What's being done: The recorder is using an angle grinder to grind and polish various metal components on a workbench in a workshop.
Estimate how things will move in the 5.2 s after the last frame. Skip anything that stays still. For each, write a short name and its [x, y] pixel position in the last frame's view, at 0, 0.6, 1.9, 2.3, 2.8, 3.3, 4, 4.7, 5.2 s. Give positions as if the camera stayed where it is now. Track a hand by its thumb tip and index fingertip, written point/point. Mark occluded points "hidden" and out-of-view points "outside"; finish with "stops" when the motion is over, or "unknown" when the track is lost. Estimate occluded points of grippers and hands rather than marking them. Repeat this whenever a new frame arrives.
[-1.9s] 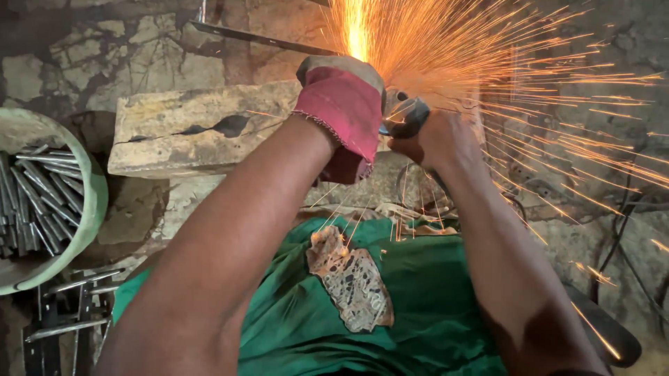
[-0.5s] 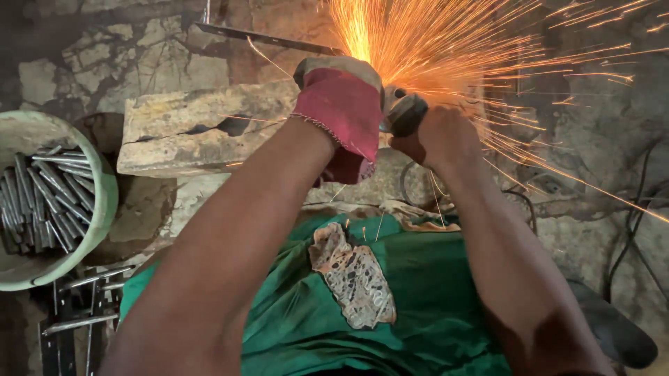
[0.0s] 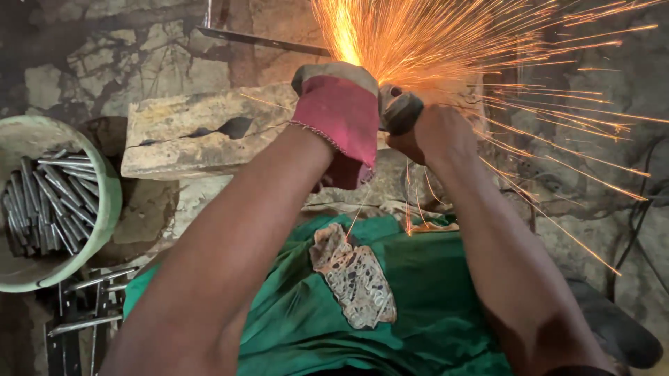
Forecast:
angle grinder with blue disc: [403, 113] [404, 117] [403, 116] [407, 115] [407, 115] [404, 115] [408, 115] [399, 149] [426, 129]
right hand: [389, 140]/[427, 130] [391, 146]/[426, 136] [393, 146]/[429, 136] [394, 144]/[429, 136] [395, 144]/[429, 135] [395, 146]/[431, 135] [399, 146]/[433, 141] [384, 178]/[408, 165] [412, 158]/[451, 149]

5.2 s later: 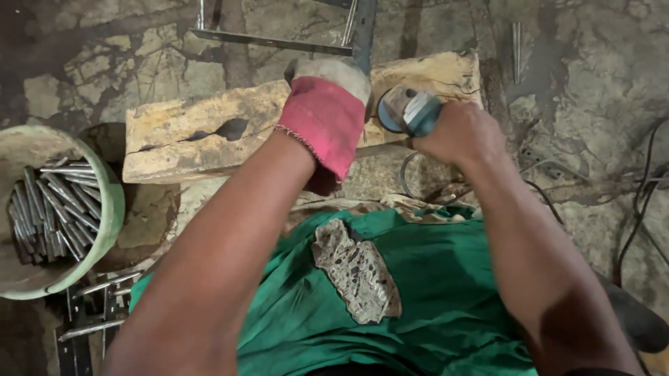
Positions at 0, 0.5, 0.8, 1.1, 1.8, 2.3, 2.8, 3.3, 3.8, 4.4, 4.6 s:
angle grinder with blue disc: [421, 115] [414, 113] [404, 119] [396, 117] [397, 119] [395, 115] [398, 112] [403, 121] [405, 125] [402, 115] [409, 124]
flat steel bracket with two rods: [364, 33] [382, 48] [396, 51] [398, 49] [390, 64] [396, 38] [409, 35] [402, 46] [395, 62] [394, 61] [396, 56]
left hand: [340, 131]/[338, 119] [343, 116]/[343, 115] [353, 118]/[350, 118] [351, 119]/[349, 115] [353, 117]/[353, 111] [359, 111]/[355, 110] [363, 114]/[362, 108] [360, 115]/[360, 110] [355, 114]/[353, 111] [357, 117]/[355, 111] [351, 121]/[352, 119]
right hand: [408, 145]/[447, 134] [398, 145]/[443, 128] [394, 149]/[429, 136] [387, 145]/[420, 128] [385, 148]/[423, 132] [381, 145]/[418, 128] [384, 144]/[421, 128] [389, 152]/[426, 138] [393, 156]/[431, 139] [387, 146]/[428, 130] [394, 153]/[433, 140]

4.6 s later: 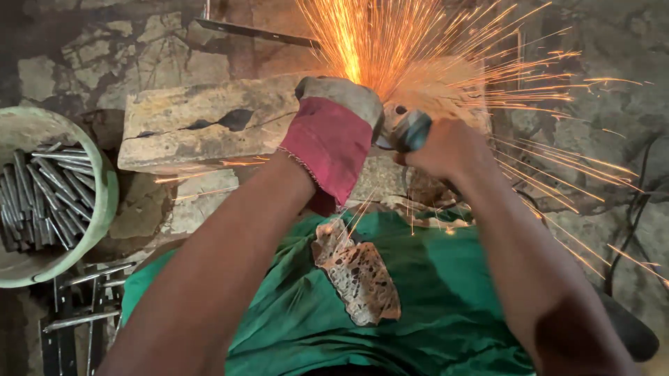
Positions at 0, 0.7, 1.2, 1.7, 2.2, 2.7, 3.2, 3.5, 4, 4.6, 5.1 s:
angle grinder with blue disc: [412, 132] [400, 115] [407, 133] [398, 122] [407, 126] [420, 132] [410, 123] [387, 108] [406, 140] [408, 140] [414, 137]
flat steel bracket with two rods: [403, 63] [410, 44] [404, 55] [398, 67] [397, 74] [401, 61] [398, 68] [402, 51] hidden hidden [325, 74]
left hand: [354, 126]/[355, 123] [378, 98]/[366, 95] [354, 127]/[357, 120] [338, 194]/[337, 183] [360, 127]/[362, 124] [358, 120]/[359, 117] [346, 135]/[341, 131] [364, 119]/[363, 110] [351, 165]/[344, 163] [381, 177]/[373, 164] [352, 179]/[348, 172]
right hand: [396, 160]/[435, 149] [389, 147]/[423, 132] [393, 163]/[431, 148] [383, 153]/[420, 140] [393, 156]/[432, 144] [407, 164]/[444, 151] [394, 155]/[434, 143] [388, 138]/[410, 133] [395, 171]/[435, 155] [405, 169]/[435, 153] [402, 168]/[442, 150]

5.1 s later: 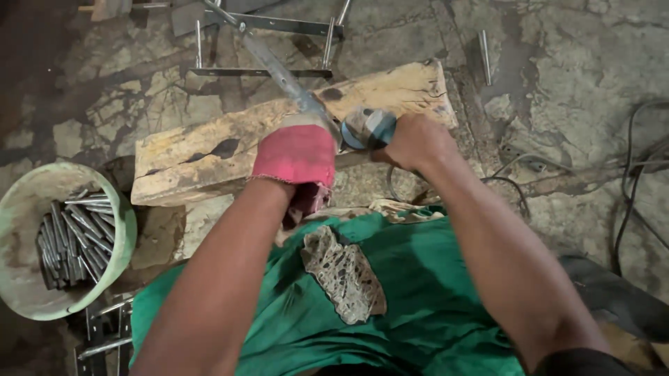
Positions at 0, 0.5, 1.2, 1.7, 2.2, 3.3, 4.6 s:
angle grinder with blue disc: [379, 129] [382, 126] [381, 124] [428, 97] [480, 92] [443, 100] [424, 128]
flat steel bracket with two rods: [287, 81] [295, 85] [308, 84] [306, 104] [329, 117] [288, 152] [302, 159]
left hand: [322, 169]/[319, 164] [324, 188]/[326, 178] [332, 165]/[332, 158] [371, 183]/[370, 176] [321, 131]/[322, 129] [318, 151]/[308, 117] [306, 191]/[298, 195]
right hand: [371, 158]/[407, 140] [384, 152]/[405, 138] [373, 153]/[406, 136] [408, 121]/[445, 112] [454, 106]/[494, 97] [421, 125]/[462, 117] [406, 153]/[435, 137]

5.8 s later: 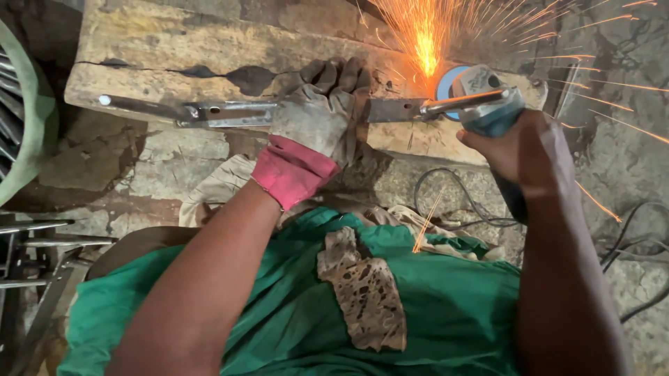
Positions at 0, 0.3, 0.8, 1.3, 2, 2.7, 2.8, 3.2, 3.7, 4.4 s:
angle grinder with blue disc: [493, 117] [496, 136] [491, 128] [470, 122] [508, 124] [495, 132] [490, 143] [457, 138] [518, 116] [556, 114]
flat steel bracket with two rods: [308, 112] [303, 108] [310, 105] [320, 100] [311, 109] [310, 107] [308, 106] [308, 104] [324, 108] [363, 108]
left hand: [312, 163]/[300, 159] [324, 151]/[323, 139] [355, 110]/[362, 63] [359, 107]/[367, 63] [325, 155]/[331, 132] [310, 154]/[307, 141] [306, 157]/[301, 148] [322, 155]/[322, 146] [381, 131]/[382, 79] [439, 197]/[418, 165]
right hand: [464, 141]/[503, 133] [465, 156]/[502, 147] [462, 148]/[498, 142] [447, 149]/[480, 138] [479, 144]/[511, 145] [467, 153]/[499, 148] [464, 165]/[492, 155] [439, 170]/[471, 159] [491, 136]/[526, 140] [529, 118]/[541, 117]

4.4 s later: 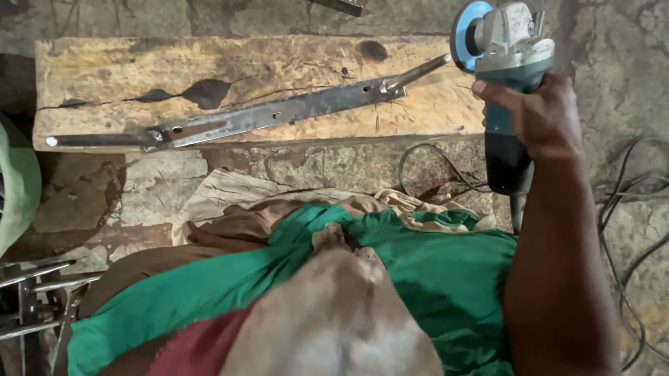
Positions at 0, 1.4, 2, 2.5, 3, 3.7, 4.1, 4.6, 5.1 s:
angle grinder with blue disc: [512, 84] [482, 96] [453, 92] [450, 135] [449, 133] [452, 100] [448, 85] [457, 90] [460, 119]
flat steel bracket with two rods: [277, 113] [281, 123] [282, 120] [271, 117] [266, 120] [266, 120] [276, 118] [274, 113] [261, 114]
left hand: [365, 191]/[351, 161] [298, 113]/[287, 84] [307, 117]/[288, 73] [320, 119]/[306, 68] [309, 120]/[295, 70] [292, 109]/[285, 73] [294, 167]/[291, 169] [293, 164]/[289, 167] [304, 122]/[296, 66]
right hand: [485, 92]/[500, 89] [451, 120]/[492, 111] [427, 119]/[472, 106] [430, 167]/[457, 150] [430, 166]/[458, 145] [428, 130]/[467, 116] [421, 115]/[460, 100] [432, 118]/[473, 106] [433, 151]/[469, 136]

